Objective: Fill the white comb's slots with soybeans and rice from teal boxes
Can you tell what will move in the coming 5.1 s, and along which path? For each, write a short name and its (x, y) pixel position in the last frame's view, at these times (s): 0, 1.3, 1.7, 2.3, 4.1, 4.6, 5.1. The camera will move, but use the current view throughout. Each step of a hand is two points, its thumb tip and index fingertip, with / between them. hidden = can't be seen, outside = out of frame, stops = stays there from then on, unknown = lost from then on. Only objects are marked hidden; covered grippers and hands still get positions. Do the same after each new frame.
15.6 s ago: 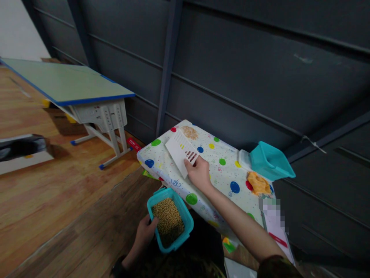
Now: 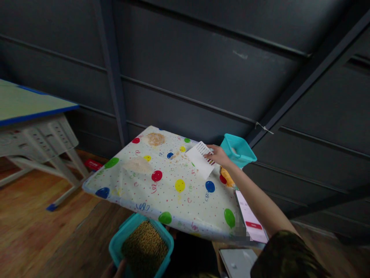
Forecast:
white slotted comb: (201, 159) (196, 167) (192, 165) (187, 168) (176, 190) (176, 185) (186, 174)
teal box of soybeans: hidden hidden hidden (145, 251) (160, 255) (178, 256) (180, 254)
right hand: (205, 156)/(202, 147) (205, 161)/(206, 159) (201, 160)/(202, 158) (193, 161)/(194, 158) (186, 179)/(187, 176) (188, 177)/(190, 174) (198, 172)/(197, 171)

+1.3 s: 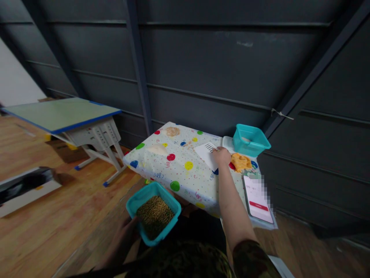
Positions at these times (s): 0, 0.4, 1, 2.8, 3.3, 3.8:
white slotted comb: (207, 155) (203, 154) (198, 156) (186, 171) (187, 167) (195, 158)
teal box of soybeans: hidden hidden (161, 210) (170, 209) (183, 215) (185, 215)
right hand: (215, 150)/(217, 149) (211, 149)/(213, 148) (204, 149)/(205, 148) (195, 162)/(197, 161) (197, 161)/(199, 159) (205, 156)/(206, 157)

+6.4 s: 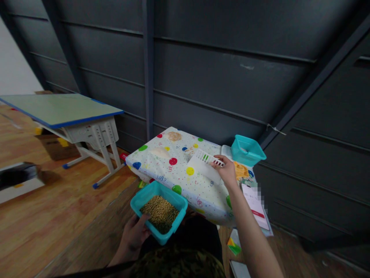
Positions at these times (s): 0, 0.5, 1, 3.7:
white slotted comb: (206, 165) (206, 150) (206, 153) (193, 173)
right hand: (210, 163)/(212, 160) (209, 152)/(211, 156) (208, 154)/(211, 158) (201, 176)/(199, 177)

